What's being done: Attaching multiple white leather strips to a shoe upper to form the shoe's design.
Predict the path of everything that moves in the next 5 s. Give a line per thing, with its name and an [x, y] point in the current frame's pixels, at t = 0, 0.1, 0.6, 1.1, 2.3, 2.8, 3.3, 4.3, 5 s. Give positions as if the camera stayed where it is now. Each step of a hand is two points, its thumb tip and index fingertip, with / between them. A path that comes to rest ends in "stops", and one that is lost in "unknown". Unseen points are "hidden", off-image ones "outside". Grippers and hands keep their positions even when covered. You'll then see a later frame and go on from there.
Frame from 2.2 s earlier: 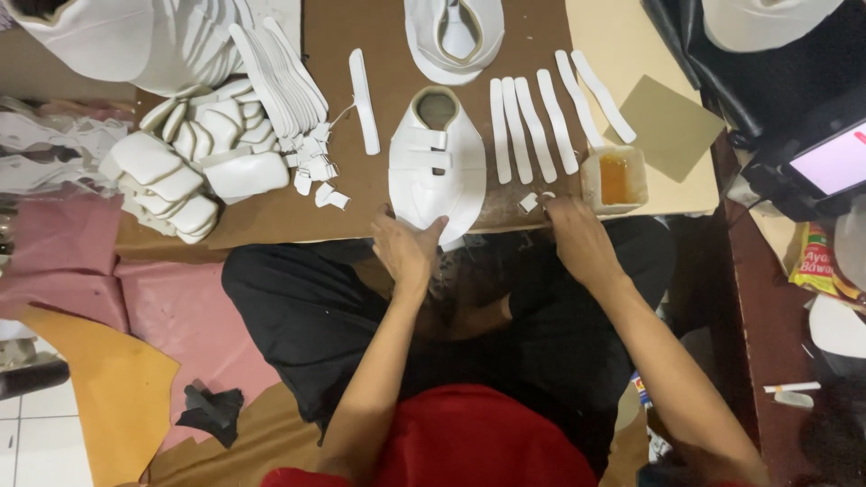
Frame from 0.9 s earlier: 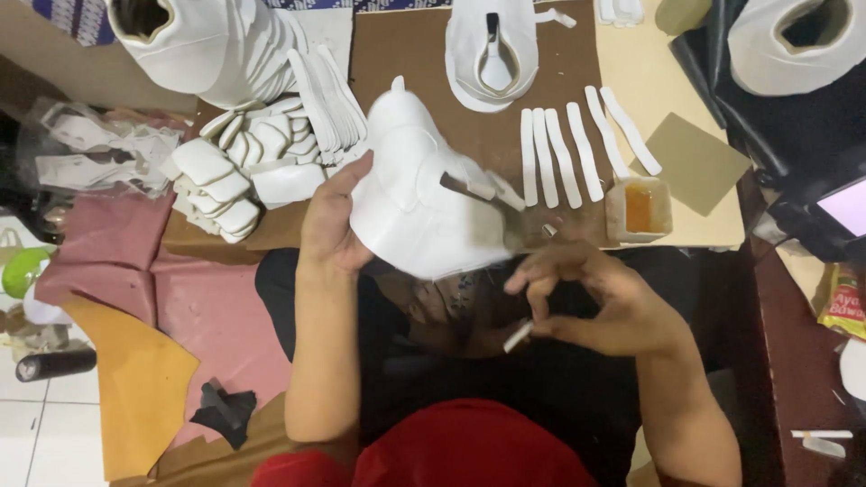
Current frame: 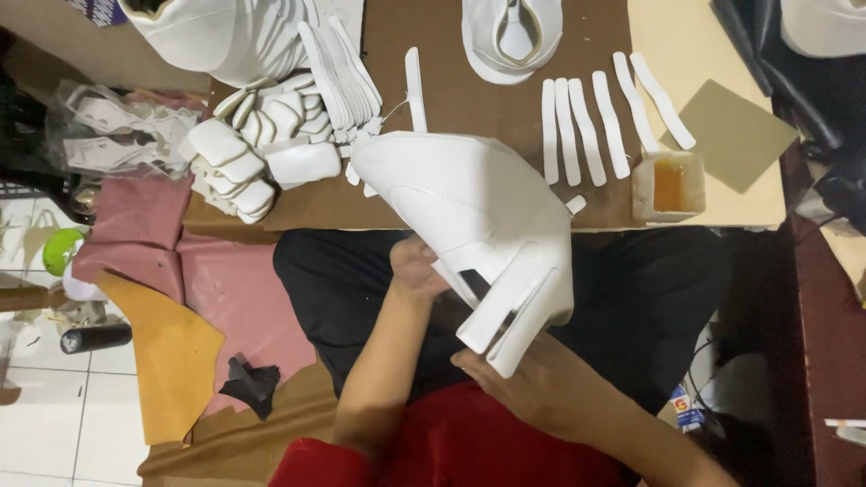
white leather shoe upper: [474, 223] [476, 226] [480, 208] [508, 221] [503, 236] [488, 233] [492, 241] [424, 217] [409, 188]
small white tab with metal loop: [515, 339] [512, 341] [501, 354] [525, 293] [539, 282] [530, 276] [529, 276] [438, 197] [458, 211]
small white tab with metal loop: [576, 204] [576, 204] [576, 204] [576, 204] [576, 204] [576, 204] [576, 204] [575, 203] [561, 243]
left hand: [429, 257]/[425, 257] [431, 261]/[441, 243] [471, 254]/[483, 221] [486, 275]/[488, 287] [514, 300]/[515, 291] [510, 292]/[506, 273] [510, 287]/[504, 280] [435, 243]/[423, 212] [466, 260]/[446, 223]
right hand: [483, 385]/[463, 361] [485, 385]/[463, 360] [525, 364]/[525, 349] [548, 302]/[576, 270] [541, 294]/[582, 272] [539, 295]/[569, 263] [534, 292]/[561, 258] [566, 224]/[572, 209] [568, 202]/[569, 208]

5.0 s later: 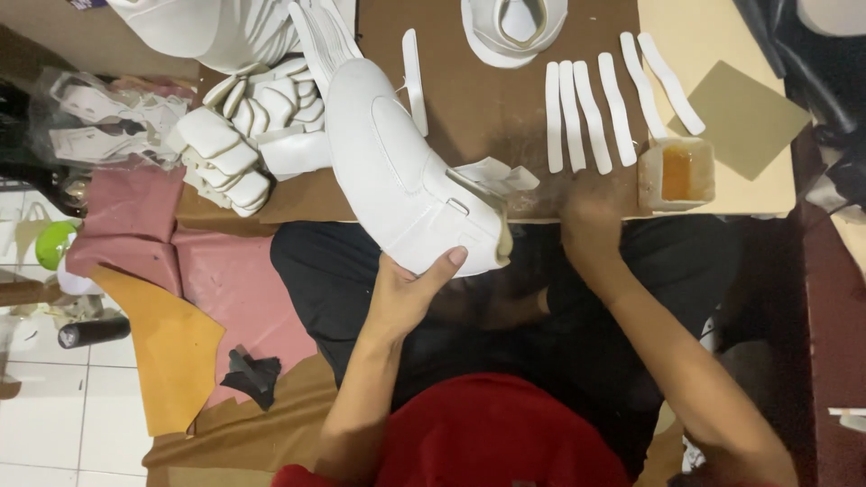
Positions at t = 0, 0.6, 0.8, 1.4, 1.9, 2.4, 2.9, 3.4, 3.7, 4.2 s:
white leather shoe upper: [406, 183] [496, 207] [490, 210] [483, 208] [490, 210] [492, 213] [491, 215] [482, 220] [478, 225] [537, 231]
small white tab with metal loop: [457, 206] [536, 247] [534, 246] [529, 253] [535, 260] [538, 261] [535, 262] [525, 253] [505, 244] [508, 281]
small white tab with metal loop: [569, 236] [548, 301] [552, 296] [543, 299] [544, 297] [553, 292] [560, 286] [557, 276] [529, 273] [515, 317]
left hand: [466, 258]/[446, 218] [497, 295]/[504, 253] [506, 306]/[508, 258] [508, 309]/[499, 251] [514, 312]/[509, 268] [517, 311]/[510, 269] [520, 311]/[515, 268] [521, 297]/[511, 265] [510, 289]/[493, 239] [504, 332]/[507, 242]
right hand: [575, 190]/[575, 198] [553, 300]/[572, 263] [561, 294]/[578, 257] [557, 301]/[571, 254] [555, 307]/[579, 259] [559, 304]/[582, 253] [558, 301]/[584, 259] [554, 297]/[581, 259] [609, 290]/[631, 276] [580, 306]/[564, 258]

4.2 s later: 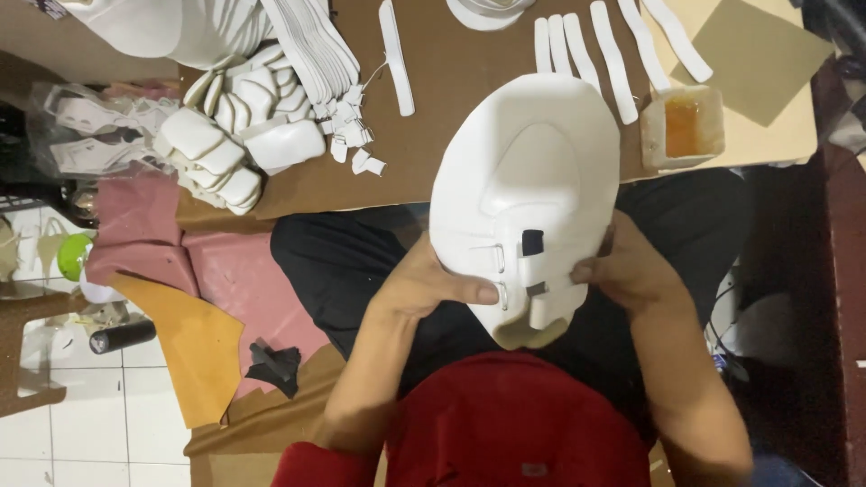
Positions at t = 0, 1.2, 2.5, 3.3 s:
white leather shoe upper: [525, 203] [517, 211] outside outside
left hand: [494, 311]/[494, 218] [481, 272]/[487, 207] outside outside
right hand: [576, 278]/[558, 229] [565, 289]/[544, 221] outside outside

